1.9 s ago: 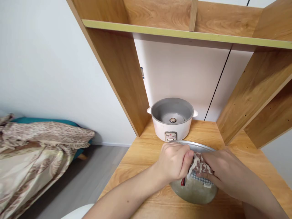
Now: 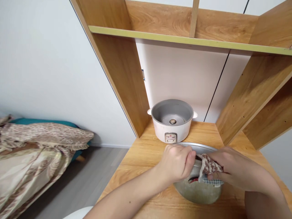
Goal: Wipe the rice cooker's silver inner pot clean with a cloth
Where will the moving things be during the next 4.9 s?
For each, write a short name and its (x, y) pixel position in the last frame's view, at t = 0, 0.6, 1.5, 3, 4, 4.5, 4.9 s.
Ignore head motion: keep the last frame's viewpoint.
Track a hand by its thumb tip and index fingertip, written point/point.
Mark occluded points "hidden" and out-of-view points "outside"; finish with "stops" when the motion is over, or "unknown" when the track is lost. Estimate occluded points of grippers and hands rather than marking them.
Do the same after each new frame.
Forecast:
patterned cloth: (210, 168) (208, 167) (203, 175) (203, 173) (206, 172) (205, 176) (204, 178)
left hand: (192, 150)/(188, 164) (190, 149)/(187, 164) (196, 158)/(192, 167) (195, 155)/(192, 167) (197, 156)/(191, 166) (197, 159)/(193, 168) (198, 161)/(193, 169)
right hand: (205, 173)/(209, 174) (203, 169)/(205, 170) (205, 169)/(206, 178) (201, 170)/(205, 172) (201, 172)/(209, 171) (203, 174)/(207, 175) (209, 171)/(207, 177)

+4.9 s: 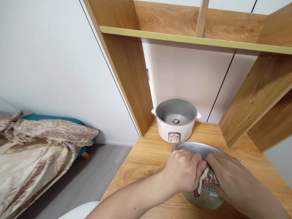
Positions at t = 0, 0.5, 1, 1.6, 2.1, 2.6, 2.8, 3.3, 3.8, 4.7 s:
patterned cloth: (208, 178) (209, 177) (209, 175) (210, 174) (209, 173) (208, 173) (209, 172) (209, 171) (211, 168) (208, 175)
left hand: (203, 161)/(198, 169) (203, 159)/(197, 168) (202, 158)/(196, 167) (202, 157)/(196, 167) (200, 156)/(196, 167) (201, 156)/(195, 166) (200, 155)/(195, 166) (200, 155)/(195, 165) (199, 154)/(194, 164) (202, 159)/(196, 169)
right hand: (213, 172)/(211, 178) (206, 173)/(212, 175) (205, 175)/(212, 174) (204, 176)/(211, 173) (205, 172)/(211, 172) (206, 172)/(212, 172) (206, 172)/(212, 171) (207, 173)/(214, 171) (207, 172)/(213, 169) (203, 173)/(208, 174)

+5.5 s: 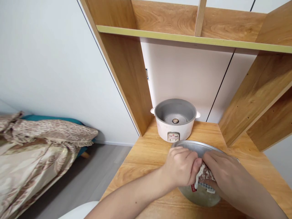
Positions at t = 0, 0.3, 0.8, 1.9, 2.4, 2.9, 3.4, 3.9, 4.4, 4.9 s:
patterned cloth: (205, 176) (204, 175) (205, 171) (203, 173) (204, 173) (205, 171) stops
left hand: (199, 158)/(193, 169) (200, 157)/(193, 169) (196, 153)/(192, 166) (198, 156)/(192, 167) (199, 157)/(193, 166) (198, 153)/(192, 166) (197, 154)/(192, 166) (197, 153)/(192, 165) stops
right hand: (205, 169)/(207, 175) (203, 171)/(207, 174) (204, 171)/(208, 171) (204, 167)/(205, 172) (202, 169)/(205, 170) (201, 172)/(208, 170) (205, 167)/(207, 172) (205, 169)/(207, 170) stops

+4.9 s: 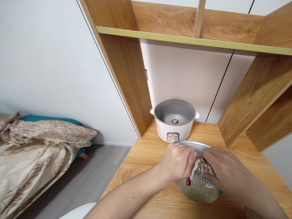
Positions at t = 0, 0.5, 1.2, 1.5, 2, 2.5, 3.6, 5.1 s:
left hand: (195, 151)/(190, 164) (193, 149)/(188, 162) (197, 157)/(192, 167) stops
right hand: (201, 168)/(205, 169) (201, 167)/(207, 167) (203, 170)/(205, 174) (203, 170)/(205, 173) (201, 171)/(205, 173) (202, 170)/(204, 172) (201, 171)/(204, 172) (199, 163)/(204, 174)

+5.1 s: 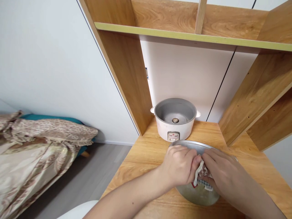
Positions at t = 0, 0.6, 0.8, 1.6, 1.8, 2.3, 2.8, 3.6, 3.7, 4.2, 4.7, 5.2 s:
left hand: (199, 156)/(193, 166) (195, 151)/(191, 163) (197, 155)/(192, 166) (197, 152)/(191, 164) (196, 151)/(191, 163) (195, 152)/(191, 164) (196, 154)/(192, 166) (197, 153)/(192, 165) (196, 152)/(191, 164) (200, 151)/(187, 160) (184, 146)/(188, 158) (147, 115)/(186, 127)
right hand: (200, 162)/(206, 173) (204, 165)/(206, 170) (201, 162)/(205, 172) (197, 166)/(208, 170) (197, 167)/(210, 168) (196, 167)/(207, 170) (198, 166)/(207, 173) (196, 166)/(207, 170) (196, 166)/(207, 169) (195, 169)/(203, 166) (195, 173)/(202, 169) (200, 169)/(204, 173)

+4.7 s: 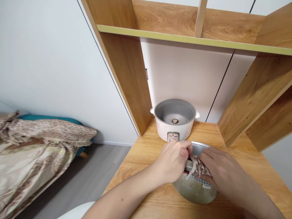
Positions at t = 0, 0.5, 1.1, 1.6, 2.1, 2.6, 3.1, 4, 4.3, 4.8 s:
silver inner pot: (194, 173) (193, 172) (196, 180) (196, 180) (203, 178) (199, 176) stops
patterned cloth: (199, 170) (199, 171) (205, 171) (205, 170) (202, 173) (206, 170) stops
left hand: (184, 145)/(187, 158) (148, 116)/(186, 128) (197, 157)/(195, 166) (200, 162)/(190, 166) (202, 170)/(194, 169) (202, 163)/(191, 166) stops
right hand: (194, 173)/(202, 169) (199, 169)/(203, 173) (198, 168)/(208, 172) (198, 168)/(205, 169) (202, 165)/(206, 176) (198, 170)/(205, 168) (197, 170)/(205, 170) stops

